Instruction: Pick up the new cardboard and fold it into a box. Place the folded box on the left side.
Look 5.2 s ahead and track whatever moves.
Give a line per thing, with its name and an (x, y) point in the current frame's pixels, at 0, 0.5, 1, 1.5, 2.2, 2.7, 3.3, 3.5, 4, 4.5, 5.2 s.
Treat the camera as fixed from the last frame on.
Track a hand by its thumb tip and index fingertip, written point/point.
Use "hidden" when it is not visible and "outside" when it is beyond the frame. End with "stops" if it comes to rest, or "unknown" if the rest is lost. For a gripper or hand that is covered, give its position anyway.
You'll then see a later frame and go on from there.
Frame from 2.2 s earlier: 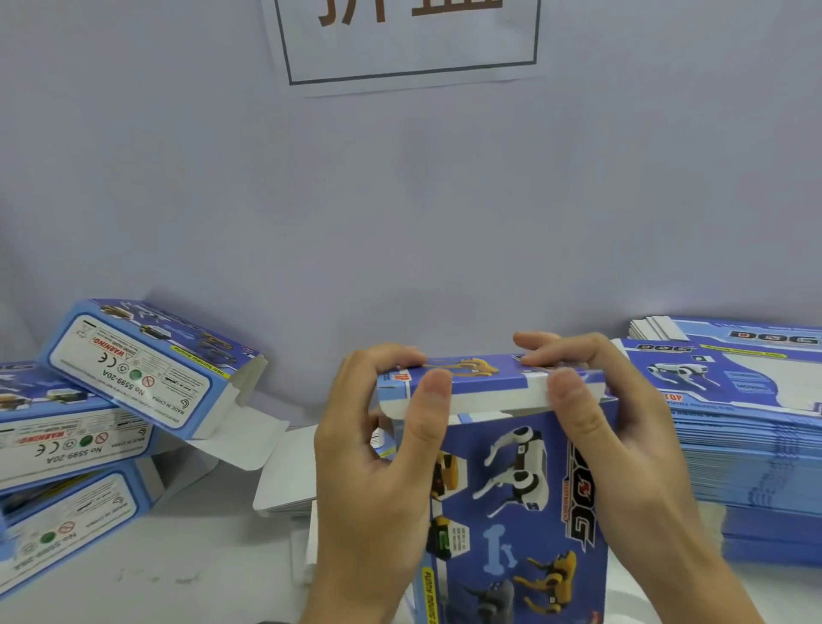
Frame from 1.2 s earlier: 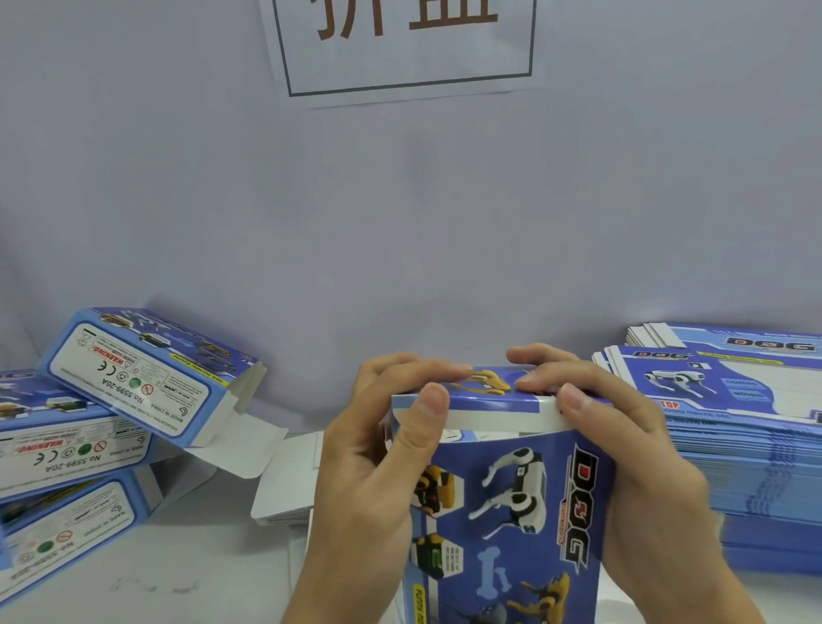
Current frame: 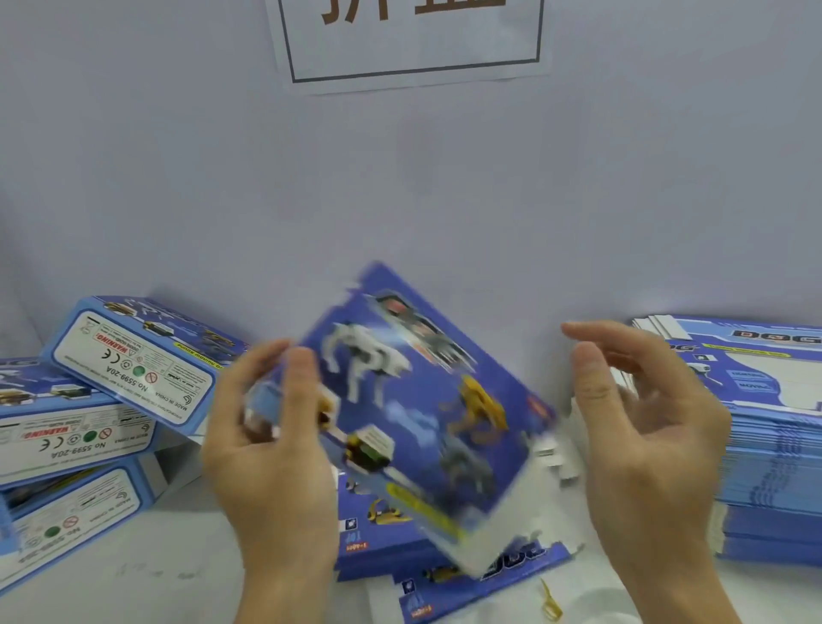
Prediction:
blue robot dog toy box: (411, 405) (508, 336) (455, 507) (456, 529) (464, 537) (462, 522) (462, 527) (459, 523) (461, 520) (486, 504) (35, 313)
blue robot dog toy box: (372, 515) (372, 515) (372, 515) (372, 515) (372, 515) (372, 515) (372, 515) (372, 515) (372, 515) (372, 515) (419, 478)
left hand: (294, 350)/(290, 345) (458, 401)/(427, 384) (419, 398)/(387, 349) (448, 425)/(404, 373) (390, 413)/(400, 402) (406, 419)/(411, 396) (453, 422)/(416, 401) (443, 439)/(418, 423) (442, 441)/(422, 403) (480, 553)/(469, 444) (436, 559)/(414, 450)
right hand: (572, 354)/(559, 341) (560, 368)/(550, 340) (498, 449)/(515, 353) (483, 428)/(500, 376) (515, 416)/(490, 405) (506, 425)/(489, 404) (515, 410)/(476, 395) (491, 423)/(474, 413) (489, 434)/(484, 410) (607, 426)/(544, 357) (515, 437)/(506, 422)

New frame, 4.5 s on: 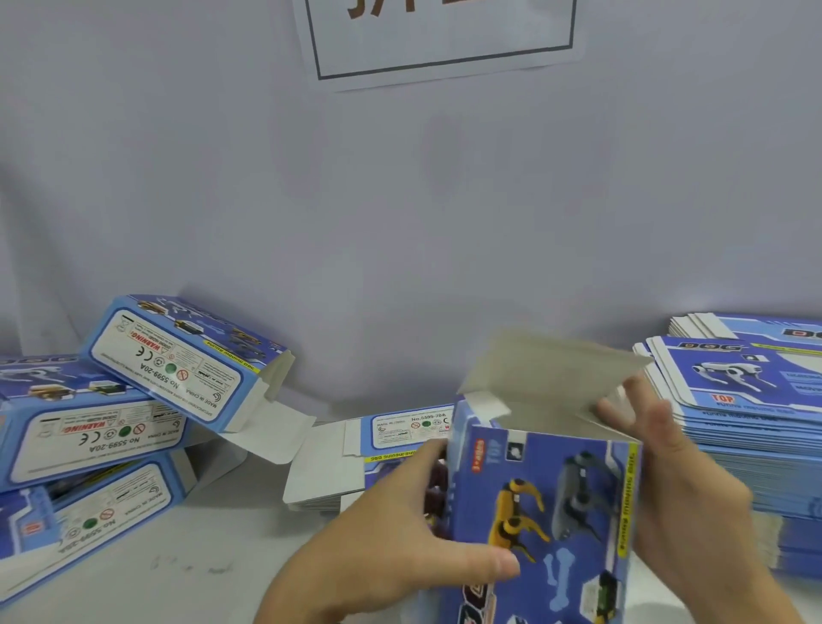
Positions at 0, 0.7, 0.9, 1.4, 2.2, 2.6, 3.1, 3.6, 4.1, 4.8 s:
blue robot dog toy box: (546, 515) (88, 307) stops
blue robot dog toy box: (392, 450) (447, 480) (448, 481) (526, 397) (576, 355) (580, 370) (585, 418) (522, 467) (531, 486) (530, 489)
left hand: (520, 562)/(504, 447) (466, 564)/(441, 451) (460, 546)/(441, 458) (555, 459)/(550, 426) (477, 380)/(444, 354) (585, 463)/(506, 336) (573, 439)/(523, 373) (498, 378)/(434, 297) (451, 348)/(443, 389) (438, 347)/(452, 361)
right hand: (661, 430)/(581, 357) (548, 439)/(538, 424) (553, 437)/(543, 423) (542, 390)/(525, 401) (656, 396)/(611, 332) (621, 410)/(581, 346) (626, 364)/(657, 277) (530, 400)/(610, 289) (552, 327)/(557, 379) (601, 341)/(579, 377)

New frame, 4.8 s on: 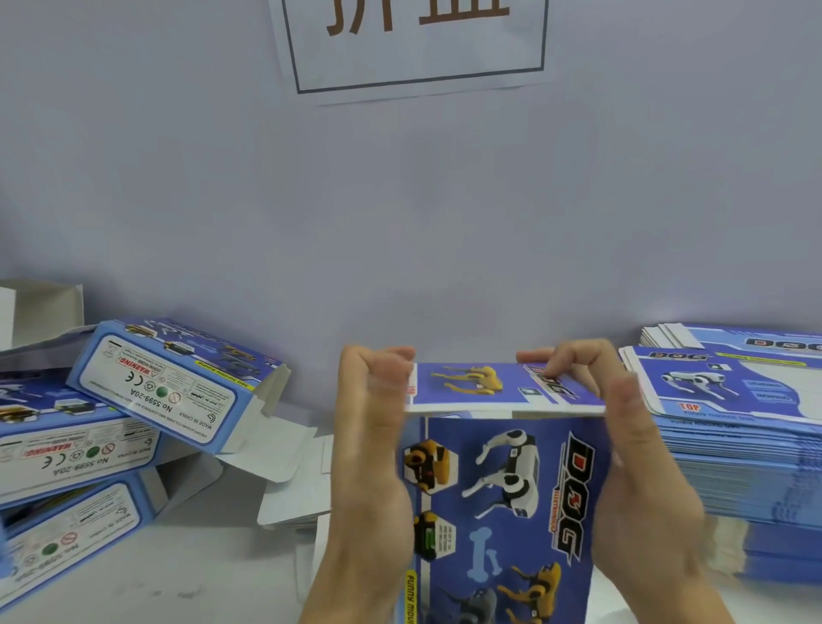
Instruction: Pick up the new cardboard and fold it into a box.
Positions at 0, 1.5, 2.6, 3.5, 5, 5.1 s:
blue robot dog toy box: (501, 502) (495, 481) (496, 492) (496, 487) (495, 493) (490, 494)
left hand: (407, 362)/(425, 375) (442, 363)/(445, 357) (443, 398)/(454, 388) (500, 444)/(475, 360) (495, 436)/(494, 409) (493, 425)/(489, 406)
right hand: (568, 354)/(549, 389) (579, 371)/(520, 358) (569, 403)/(518, 397) (564, 389)/(505, 392) (536, 429)/(520, 352) (535, 429)/(515, 362)

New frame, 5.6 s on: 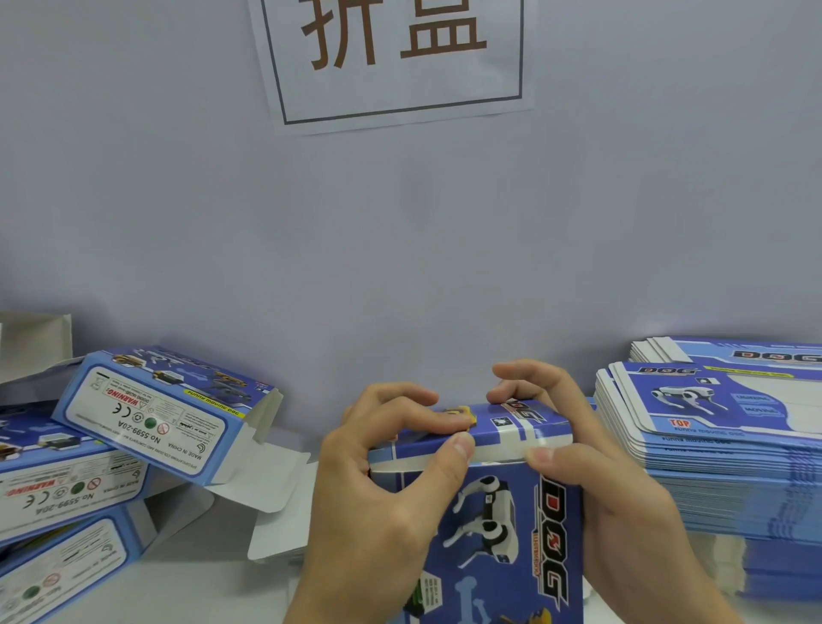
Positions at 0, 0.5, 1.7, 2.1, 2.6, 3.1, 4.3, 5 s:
blue robot dog toy box: (485, 521) (465, 523) (472, 527) (486, 533) (490, 538) (526, 539) (488, 554) (482, 540)
left hand: (478, 458)/(479, 429) (463, 474)/(459, 428) (469, 474)/(477, 459) (511, 465)/(503, 412) (513, 478)/(497, 418) (513, 457)/(532, 423) (559, 533)/(605, 446) (529, 521)/(522, 405)
right hand: (529, 466)/(496, 386) (513, 450)/(499, 438) (531, 491)/(500, 423) (496, 483)/(482, 400) (481, 470)/(468, 429) (482, 366)/(494, 375) (452, 393)/(439, 363) (534, 470)/(508, 432)

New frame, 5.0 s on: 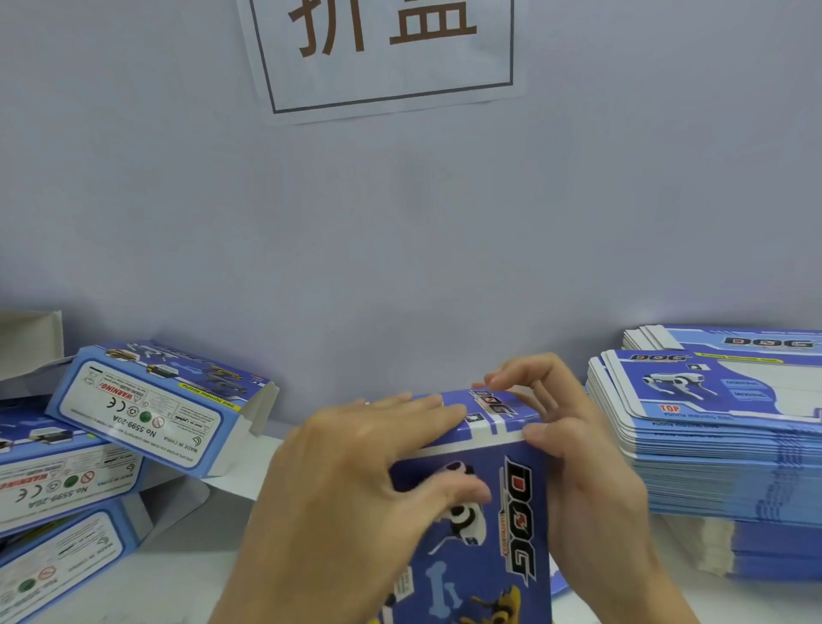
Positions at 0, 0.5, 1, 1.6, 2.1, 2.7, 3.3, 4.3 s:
blue robot dog toy box: (469, 521) (450, 515) (451, 507) (289, 402) (496, 387) (443, 549) (445, 562) (161, 279)
left hand: (514, 501)/(508, 388) (472, 456)/(438, 384) (437, 449)/(426, 421) (143, 406)/(141, 424) (427, 424)/(371, 392) (392, 420)/(397, 418) (352, 436)/(387, 438) (202, 382)/(220, 326)
right hand: (521, 453)/(496, 416) (482, 428)/(489, 421) (499, 411)/(491, 410) (472, 381)/(467, 431) (559, 372)/(603, 320) (467, 419)/(450, 423) (517, 427)/(477, 434) (641, 373)/(573, 350)

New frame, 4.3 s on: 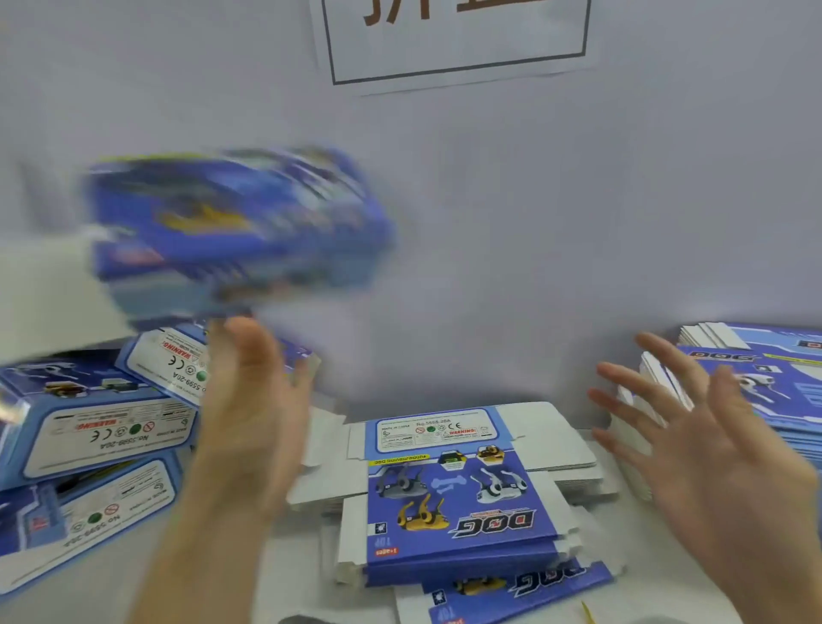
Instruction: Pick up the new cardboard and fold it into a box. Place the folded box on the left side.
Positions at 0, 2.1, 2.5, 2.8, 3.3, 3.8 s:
blue robot dog toy box: (238, 238) (320, 553) (429, 477) hidden hidden hidden
blue robot dog toy box: (450, 486) (639, 388) (671, 396) (660, 401) (643, 408) (596, 419)
left hand: (281, 336)/(281, 290) (373, 536)/(352, 459) (427, 423)/(451, 371) unknown
right hand: (713, 367)/(634, 339) (676, 395)/(662, 364) (684, 391)/(681, 368) unknown

